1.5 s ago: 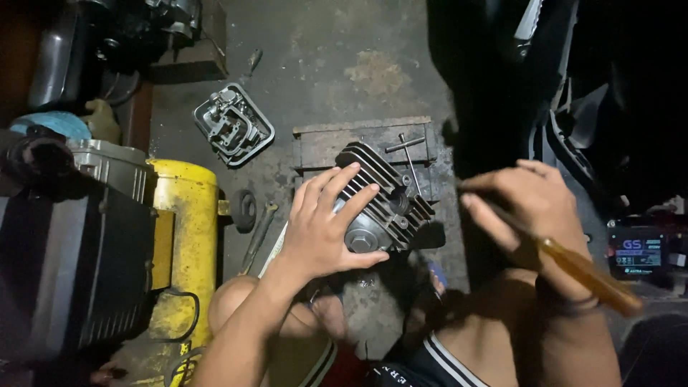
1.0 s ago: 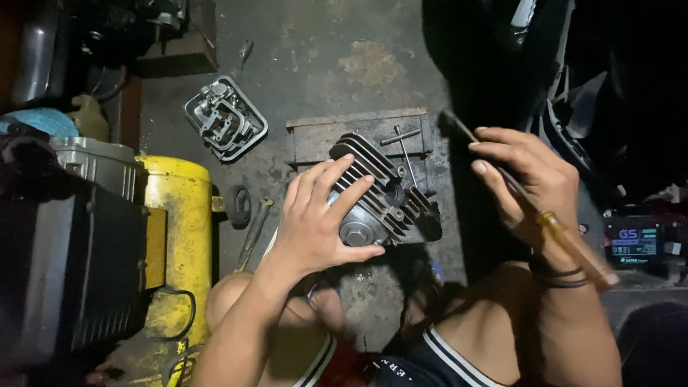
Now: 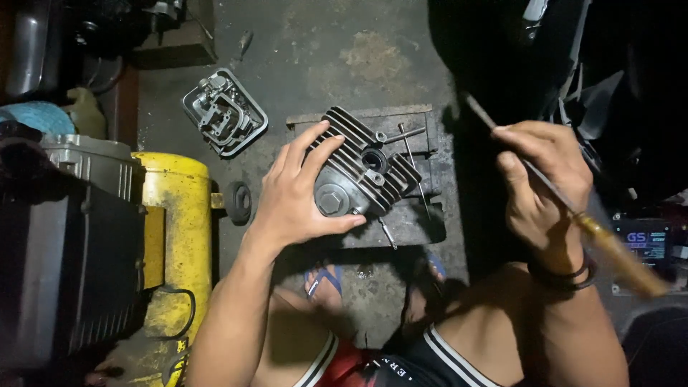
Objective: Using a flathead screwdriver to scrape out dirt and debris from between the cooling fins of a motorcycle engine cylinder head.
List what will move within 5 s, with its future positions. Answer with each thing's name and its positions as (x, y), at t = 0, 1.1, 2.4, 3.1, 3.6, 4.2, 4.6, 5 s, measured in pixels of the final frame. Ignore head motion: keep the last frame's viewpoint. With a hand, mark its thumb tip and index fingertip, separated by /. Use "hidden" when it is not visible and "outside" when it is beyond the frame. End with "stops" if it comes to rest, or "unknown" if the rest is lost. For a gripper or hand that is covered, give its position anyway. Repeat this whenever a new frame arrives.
finned metal cylinder head: (358, 172) (368, 195) stops
amber-handled flathead screwdriver: (565, 203) (513, 220) (462, 201) (455, 220) (467, 225) (459, 217) (460, 206) (466, 210)
left hand: (360, 220)/(340, 137) (387, 244)/(371, 176) stops
right hand: (497, 151)/(499, 133) (429, 196)/(429, 196) (411, 192)/(413, 187) (409, 197)/(417, 201) (412, 197)/(416, 199) (406, 194)/(417, 204) (409, 193)/(420, 203) (414, 192)/(425, 203)

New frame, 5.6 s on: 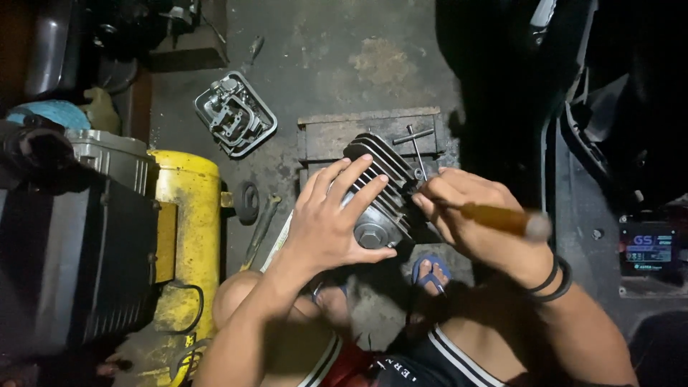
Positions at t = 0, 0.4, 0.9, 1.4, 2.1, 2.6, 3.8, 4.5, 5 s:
amber-handled flathead screwdriver: (471, 212) (469, 210) (461, 220) (463, 234) (457, 230) (466, 231) (456, 211) (433, 223) (568, 192)
right hand: (421, 192)/(434, 202) (417, 193)/(427, 194) (415, 200)/(425, 202) (424, 207)/(433, 207) (410, 202)/(423, 203) (422, 200)/(426, 197) (409, 194)/(419, 194) (405, 195)/(418, 196) (508, 144)/(505, 133)

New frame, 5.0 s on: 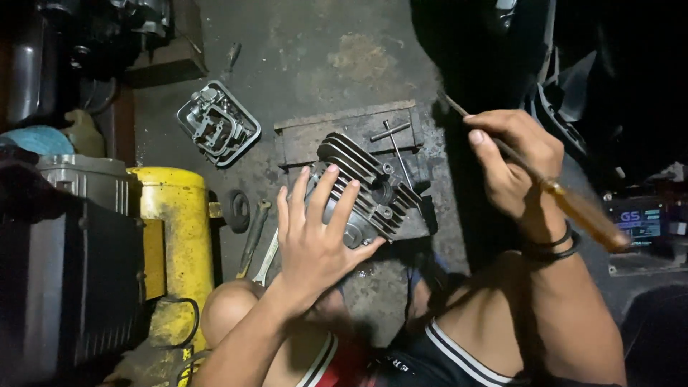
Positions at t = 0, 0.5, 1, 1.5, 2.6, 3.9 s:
finned metal cylinder head: (361, 193) (335, 170) (339, 185) (348, 205) (352, 218) (349, 217)
amber-handled flathead screwdriver: (537, 177) (513, 172) (504, 174) (499, 177) (513, 167) (542, 167)
left hand: (379, 236)/(356, 181) (342, 202)/(313, 145) (344, 227)/(330, 170) (355, 252)/(348, 196) (349, 229)/(360, 221) (362, 259)/(357, 222)
right hand: (476, 134)/(472, 123) (460, 143)/(457, 129) (451, 145)/(448, 133) (447, 152)/(444, 140) (455, 145)/(448, 139) (605, 177)/(561, 126)

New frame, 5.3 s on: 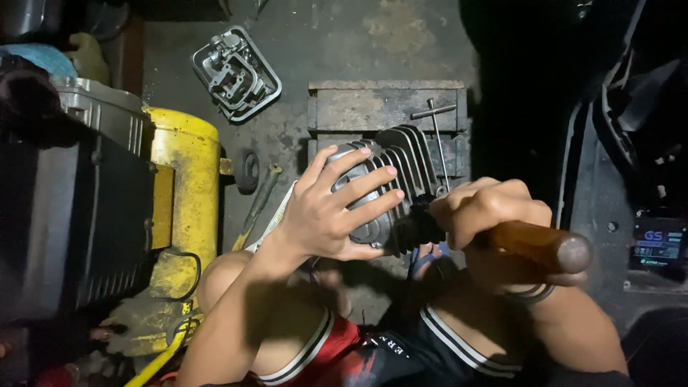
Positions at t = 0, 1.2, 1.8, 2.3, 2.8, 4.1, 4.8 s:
amber-handled flathead screwdriver: (503, 231) (508, 203) (502, 207) (499, 218) (491, 234) (486, 238) (480, 260)
right hand: (449, 234)/(466, 252) (448, 189)/(481, 215) (596, 239)/(474, 225) (568, 261)/(476, 232) (506, 269)/(460, 242) (440, 234)/(460, 248) (504, 288)/(450, 263)

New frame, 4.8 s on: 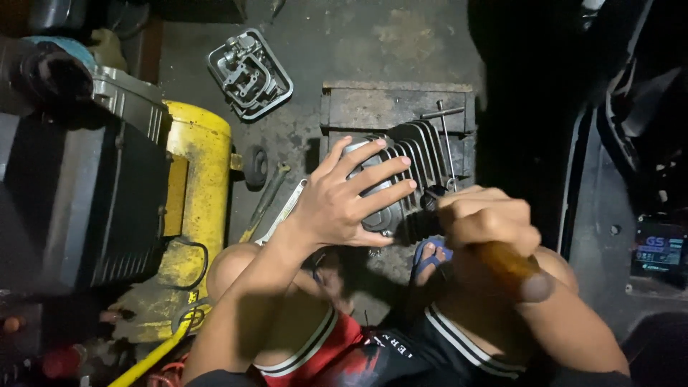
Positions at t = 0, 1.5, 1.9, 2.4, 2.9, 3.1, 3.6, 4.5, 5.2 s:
finned metal cylinder head: (400, 183) (398, 183) (397, 184) (397, 183) (395, 180) (396, 180) (396, 181) (397, 183) (381, 151)
amber-handled flathead screwdriver: (484, 245) (540, 174) (570, 161) (579, 135) (585, 150) (581, 143) (584, 159) (561, 162) (448, 129)
left hand: (389, 236)/(411, 184) (400, 236)/(408, 187) (398, 238)/(408, 188) (399, 237)/(407, 187) (397, 235)/(406, 186) (397, 236)/(405, 186) (398, 235)/(406, 187) (398, 237)/(407, 187) (376, 196)/(375, 132)
right hand: (507, 268)/(455, 251) (592, 201)/(504, 204) (642, 164)/(554, 179) (680, 146)/(562, 157) (684, 177)/(570, 161) (657, 177)/(547, 165) (668, 200)/(551, 180) (615, 190)/(526, 183) (437, 133)/(443, 120)

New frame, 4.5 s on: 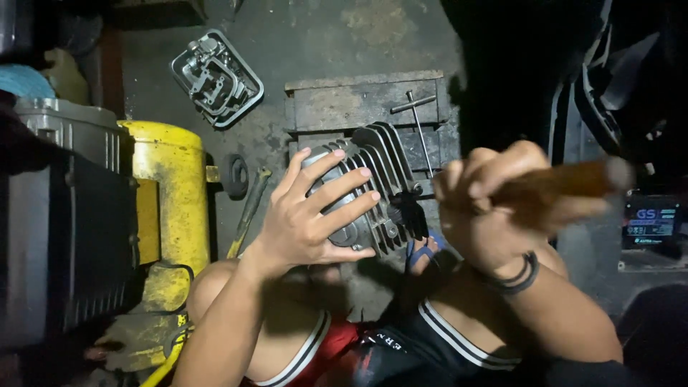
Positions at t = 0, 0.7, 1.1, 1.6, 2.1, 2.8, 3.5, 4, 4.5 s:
finned metal cylinder head: (365, 190) (343, 160) (350, 160) (347, 169) (357, 187) (357, 194) (350, 167) (348, 169) (348, 173)
amber-handled flathead screwdriver: (505, 190) (417, 125) (426, 145) (409, 150) stops
short metal rod: hidden (393, 220) (393, 220) (424, 185) (471, 133) (415, 228) hidden hidden hidden
left hand: (372, 245)/(375, 196) (345, 207)/(333, 143) (347, 207)/(339, 143) (355, 212)/(342, 148) (373, 238)/(364, 185) (368, 244)/(361, 180) (391, 219)/(384, 198) (394, 210)/(388, 198) (394, 215)/(396, 203)
right hand: (573, 206)/(485, 196) (410, 127)/(415, 112) (402, 138)/(401, 125) (400, 206)/(422, 200) (488, 127)/(484, 113) (439, 214)/(434, 212) (419, 207)/(430, 216) (406, 203)/(433, 206) (411, 217)/(416, 207)

